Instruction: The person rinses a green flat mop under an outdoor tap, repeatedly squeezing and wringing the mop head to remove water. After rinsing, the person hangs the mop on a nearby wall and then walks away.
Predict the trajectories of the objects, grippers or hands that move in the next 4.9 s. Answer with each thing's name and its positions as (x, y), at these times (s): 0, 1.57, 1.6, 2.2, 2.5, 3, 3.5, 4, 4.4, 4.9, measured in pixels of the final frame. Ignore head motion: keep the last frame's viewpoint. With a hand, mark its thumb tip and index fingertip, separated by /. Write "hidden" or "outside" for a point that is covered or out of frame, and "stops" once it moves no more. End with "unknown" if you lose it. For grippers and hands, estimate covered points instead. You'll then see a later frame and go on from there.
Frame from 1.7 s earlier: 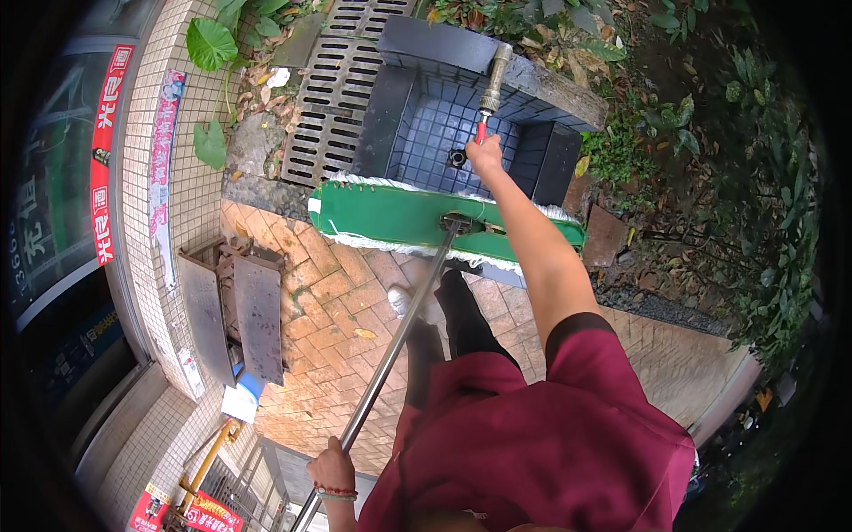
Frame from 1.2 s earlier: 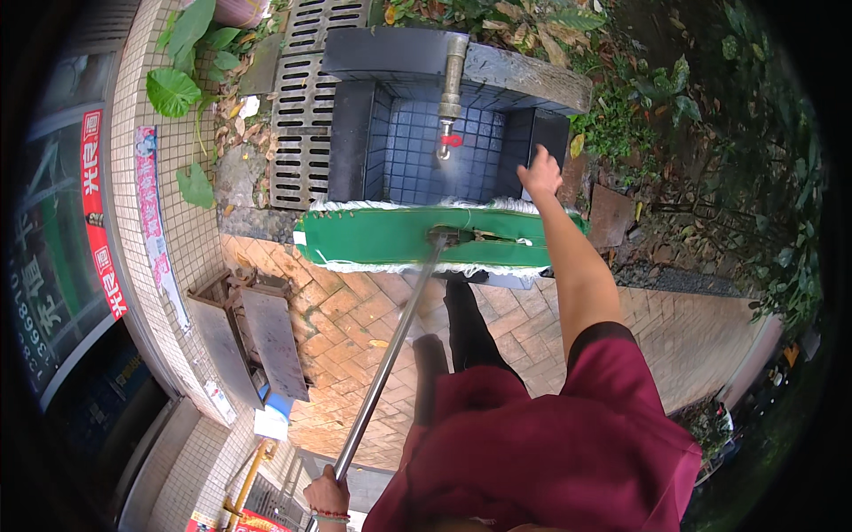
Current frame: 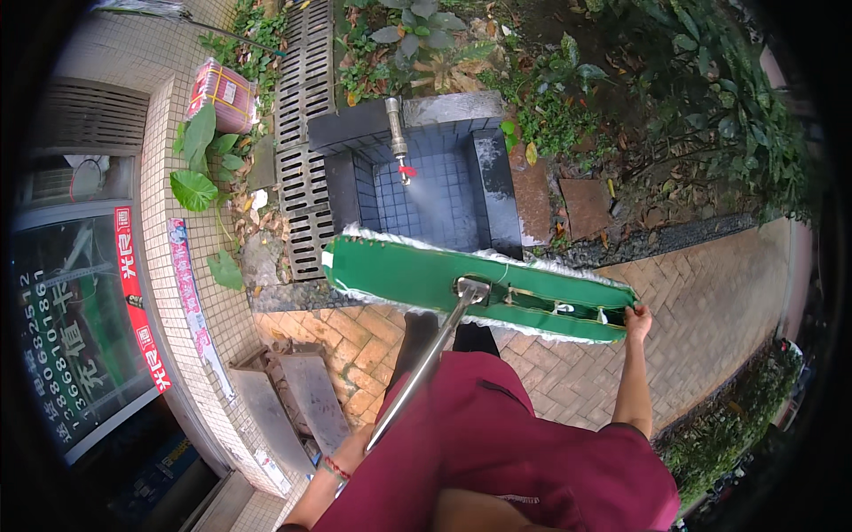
green flat mop with metal pole: (470, 289) (423, 243) (410, 253) (411, 251) (411, 248) (388, 220) (413, 237) (441, 276) (439, 297) (409, 257)
left hand: (385, 445)/(379, 430) (393, 342)/(394, 348) (394, 344)/(394, 350) (392, 338)/(389, 345) (391, 308)/(390, 316) (383, 298)/(388, 308) (401, 310)/(403, 318) (413, 341)/(412, 347) (407, 368)/(402, 374) (391, 321)/(399, 330)
right hand: (626, 307)/(631, 307) (440, 243)/(453, 209) (437, 246)/(447, 209) (456, 284)/(444, 273) (433, 294)/(421, 286) (384, 254)/(374, 248) (434, 274)/(420, 266) (475, 328)/(464, 318) (481, 344)/(471, 335) (427, 295)/(414, 289)

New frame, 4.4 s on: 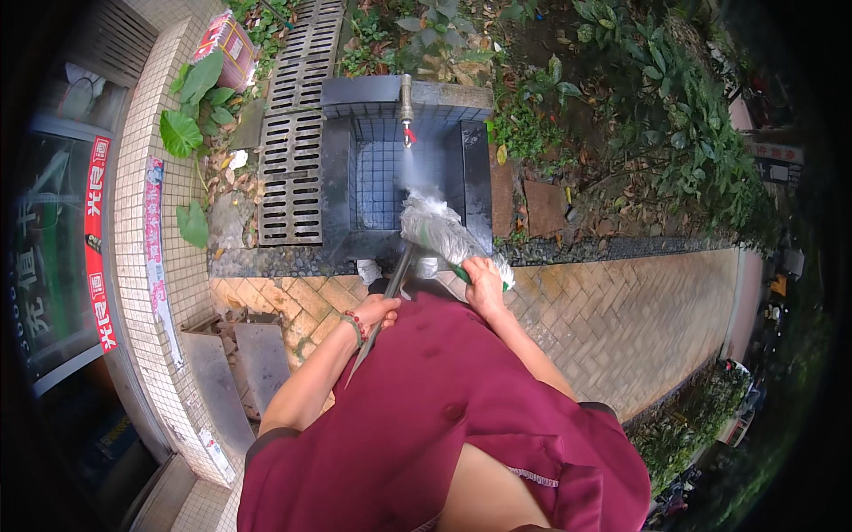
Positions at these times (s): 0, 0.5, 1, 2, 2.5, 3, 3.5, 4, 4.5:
green flat mop with metal pole: (439, 233) (415, 195) (427, 148) (424, 228) (429, 239) (432, 175) (427, 162) (450, 226) (466, 231)
left hand: (401, 302)/(396, 308) (388, 257)/(394, 266) (399, 236)/(406, 245) (391, 277)/(397, 285) (394, 307)/(392, 314) (381, 258)/(384, 268) (377, 251)/(383, 262) (398, 284)/(395, 287) (408, 309)/(404, 316)
right hand: (473, 280)/(464, 270) (429, 229)/(418, 223) (468, 151)/(461, 143) (451, 274)/(441, 262) (470, 274)/(460, 259) (465, 190)/(462, 175) (452, 178)/(448, 160) (491, 278)/(490, 269) (524, 277)/(522, 262)

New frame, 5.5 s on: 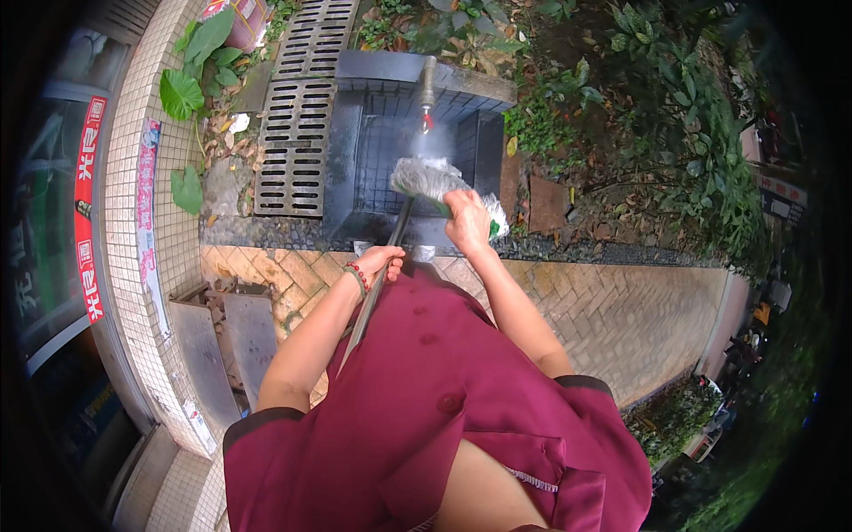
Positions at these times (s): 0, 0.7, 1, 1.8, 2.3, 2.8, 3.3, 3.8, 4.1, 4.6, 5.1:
green flat mop with metal pole: (433, 184) (438, 196) (437, 230) (453, 209) (473, 174) (411, 238) (447, 235) (459, 207) (426, 203) (438, 166) (428, 185)
left hand: (400, 250)/(401, 256) (398, 254)/(402, 263) (400, 273)/(400, 279) (406, 282)/(408, 288) (409, 269)/(414, 277) (383, 312)/(381, 316) (402, 310)/(395, 309) (401, 280)/(393, 278) (393, 263)/(385, 266) (401, 241)/(395, 244) (397, 251)/(396, 256)
right hand: (456, 215)/(449, 207) (461, 229)/(455, 221) (455, 284)/(449, 274) (487, 231)/(483, 223) (530, 173)/(524, 158) (367, 277)/(365, 273) (471, 282)/(463, 271) (479, 247)/(468, 234) (428, 243)/(416, 235) (478, 185)/(470, 176) (451, 215)/(442, 208)

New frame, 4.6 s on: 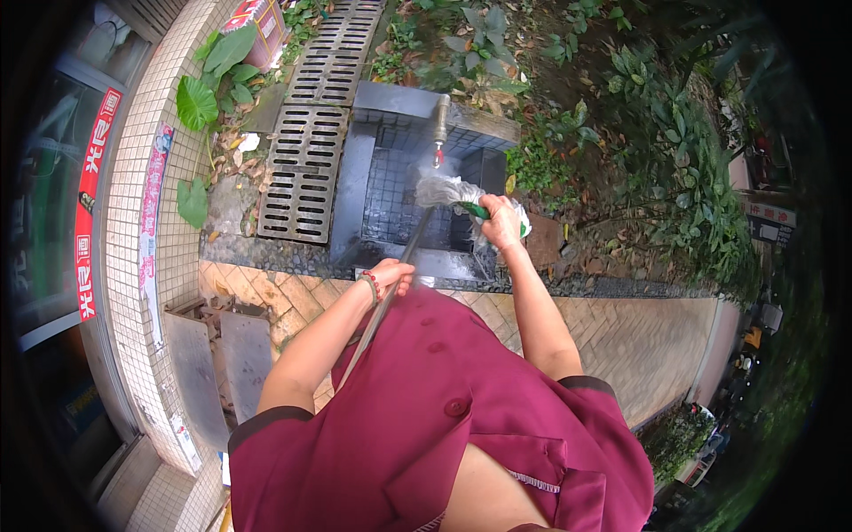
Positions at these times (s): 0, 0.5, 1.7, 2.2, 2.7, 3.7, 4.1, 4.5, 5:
green flat mop with metal pole: (453, 198) (442, 216) (419, 235) (427, 214) (442, 172) (448, 282) (461, 207) (411, 215) (407, 233)
left hand: (414, 268)/(408, 270) (409, 278)/(407, 282) (391, 305)/(397, 308) (393, 293)/(387, 296) (404, 274)/(403, 277) (404, 334)/(396, 335) (395, 328)/(400, 331) (386, 326)/(388, 328) (387, 298)/(383, 299)
right hand: (488, 217)/(482, 209) (462, 245)/(454, 238) (410, 279)/(405, 275) (437, 249)/(427, 242) (477, 176)/(470, 172) (477, 332)/(472, 323) (420, 241)/(417, 241) (377, 259)/(377, 260) (377, 277)/(379, 275)

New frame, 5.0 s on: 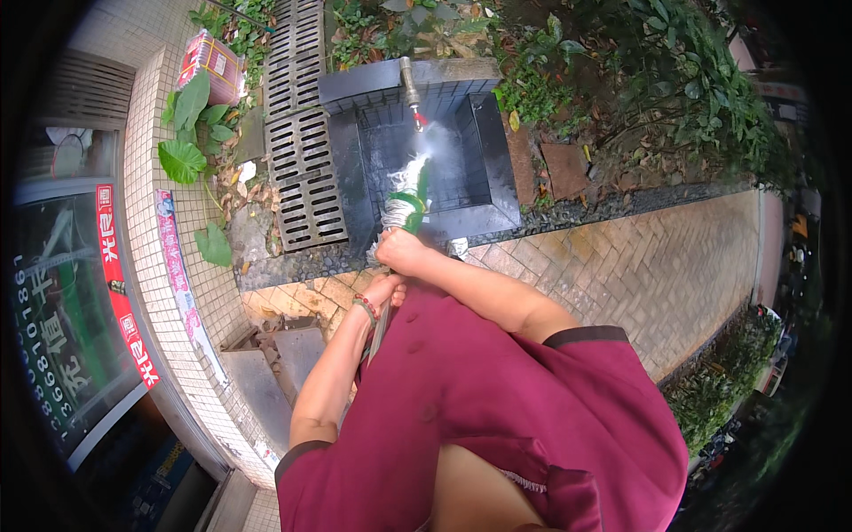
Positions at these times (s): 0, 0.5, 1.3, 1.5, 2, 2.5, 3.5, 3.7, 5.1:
green flat mop with metal pole: (406, 207) (404, 142) (401, 220) (408, 227) (414, 238) (429, 190) (400, 196) (386, 205) (404, 233)
left hand: (405, 279)/(401, 280) (407, 257)/(404, 257) (402, 286)/(399, 286) (404, 291)/(398, 294) (404, 308)/(397, 313) (416, 286)/(409, 292) (398, 310)/(402, 313) stops
right hand: (391, 260)/(392, 258) (397, 183)/(384, 181) (387, 269)/(383, 265) (400, 277)/(395, 270) (412, 287)/(403, 282) (438, 225)/(424, 220) (366, 261)/(368, 259) (352, 263)/(352, 261) (381, 287)/(381, 285)

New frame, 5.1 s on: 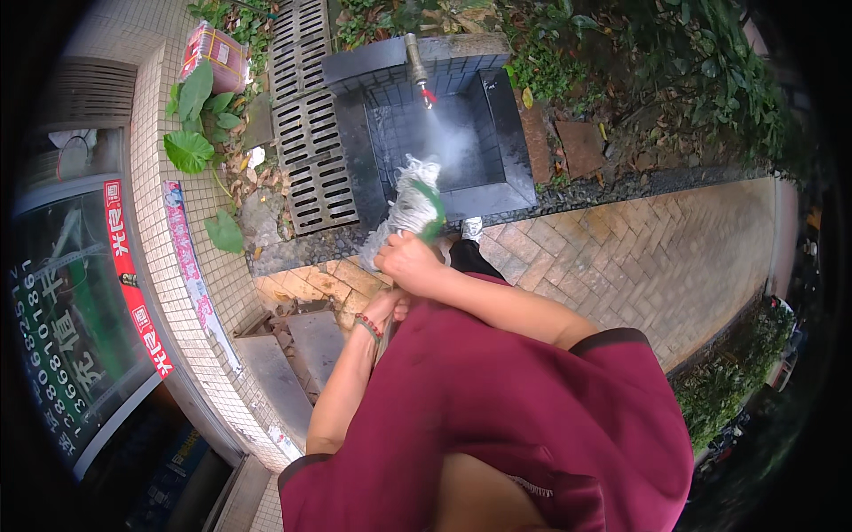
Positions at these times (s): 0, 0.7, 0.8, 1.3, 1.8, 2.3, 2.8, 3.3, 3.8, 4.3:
green flat mop with metal pole: (413, 213) (442, 194) (440, 185) (431, 208) (428, 129) (429, 162) (466, 147) (529, 187) (507, 200) (508, 209)
left hand: (408, 288)/(406, 294) (417, 275)/(410, 278) (415, 270)/(408, 274) (413, 268)/(408, 272) (416, 231)/(417, 236) (412, 249)/(412, 255) (432, 261)/(429, 264) (470, 255)/(467, 256) (469, 247)/(461, 246) (455, 272)/(448, 274)
right hand: (390, 269)/(389, 267) (446, 232)/(437, 228) (436, 228)/(428, 224) (421, 258)/(415, 254) (450, 123)/(436, 118) (412, 203)/(403, 197) (504, 163)/(496, 151) (580, 214)/(585, 202) (539, 274)/(548, 263) (553, 255)/(562, 238)

